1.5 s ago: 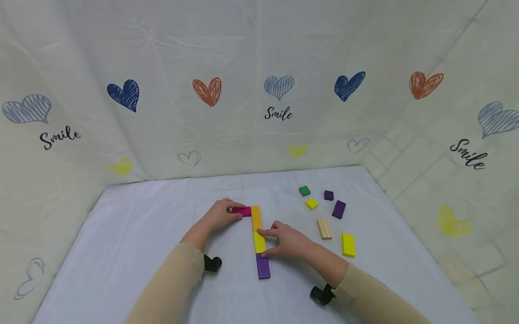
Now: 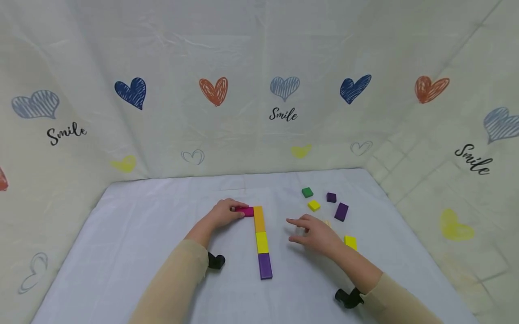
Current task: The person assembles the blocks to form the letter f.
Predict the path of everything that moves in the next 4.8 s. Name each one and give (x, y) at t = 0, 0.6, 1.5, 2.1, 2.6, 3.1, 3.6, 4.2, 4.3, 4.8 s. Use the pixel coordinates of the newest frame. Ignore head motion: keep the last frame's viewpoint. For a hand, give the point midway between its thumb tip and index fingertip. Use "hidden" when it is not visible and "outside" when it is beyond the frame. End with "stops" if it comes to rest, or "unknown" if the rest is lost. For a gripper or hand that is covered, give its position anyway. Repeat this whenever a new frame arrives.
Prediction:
natural wood ridged block: (327, 224) (327, 224) (324, 230) (312, 223) (288, 213) (275, 212) stops
right hand: (295, 231) (326, 225) (329, 230) (317, 223) (294, 215) (279, 213) (275, 212) (274, 211) (275, 210) (288, 211)

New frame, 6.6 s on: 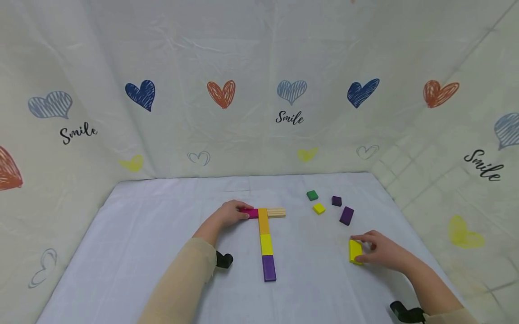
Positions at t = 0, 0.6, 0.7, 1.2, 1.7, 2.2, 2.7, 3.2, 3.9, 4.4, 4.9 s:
long yellow block: (356, 251) (352, 249) (350, 249) (345, 245) (332, 229) (305, 209) (278, 198) (264, 197) stops
right hand: (360, 250) (354, 250) (353, 249) (349, 241) (336, 223) (311, 203) (283, 193) (269, 192) (267, 196) stops

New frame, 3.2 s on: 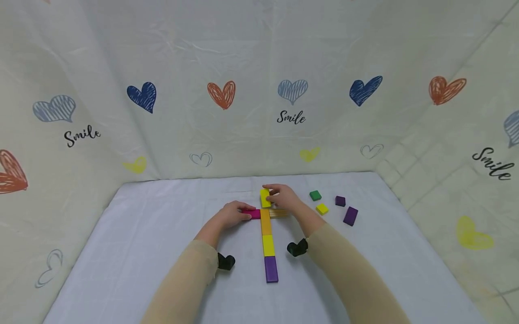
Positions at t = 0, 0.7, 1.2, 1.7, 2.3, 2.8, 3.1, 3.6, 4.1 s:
right hand: (271, 193) (269, 196) (269, 198) (269, 199) (276, 194) (299, 197) (318, 201) (349, 210) (358, 215)

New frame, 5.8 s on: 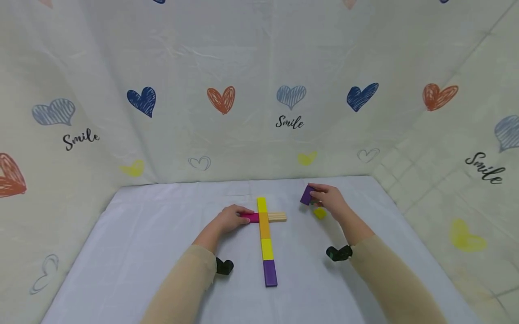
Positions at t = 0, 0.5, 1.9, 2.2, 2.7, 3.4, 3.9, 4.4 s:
long dark purple block: (308, 195) (279, 187) (265, 188) stops
right hand: (317, 189) (288, 181) (274, 183) (273, 186) (273, 187) (274, 184) (282, 187) (306, 199)

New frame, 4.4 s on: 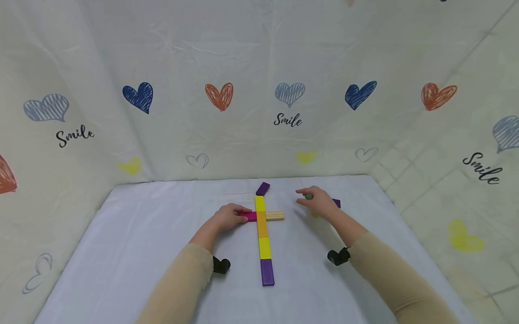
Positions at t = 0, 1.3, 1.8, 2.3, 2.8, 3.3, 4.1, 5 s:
small yellow square block: (315, 214) (315, 210) (304, 197) (286, 186) (277, 183) stops
right hand: (304, 197) (322, 211) (311, 199) (293, 188) (286, 183) (283, 184) (281, 184) (291, 181)

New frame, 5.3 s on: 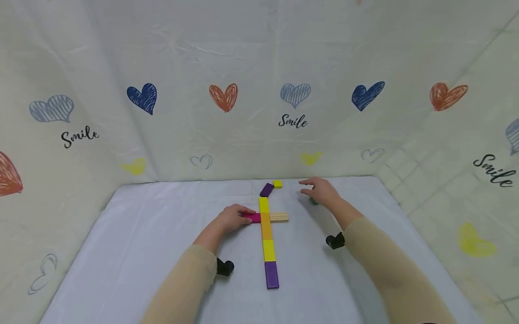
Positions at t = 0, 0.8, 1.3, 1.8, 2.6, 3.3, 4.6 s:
small green square block: (314, 201) (316, 199) (316, 199) (313, 194) (297, 187) (291, 186) (289, 187)
right hand: (307, 188) (321, 200) (322, 200) (320, 195) (303, 187) (299, 186) (298, 186)

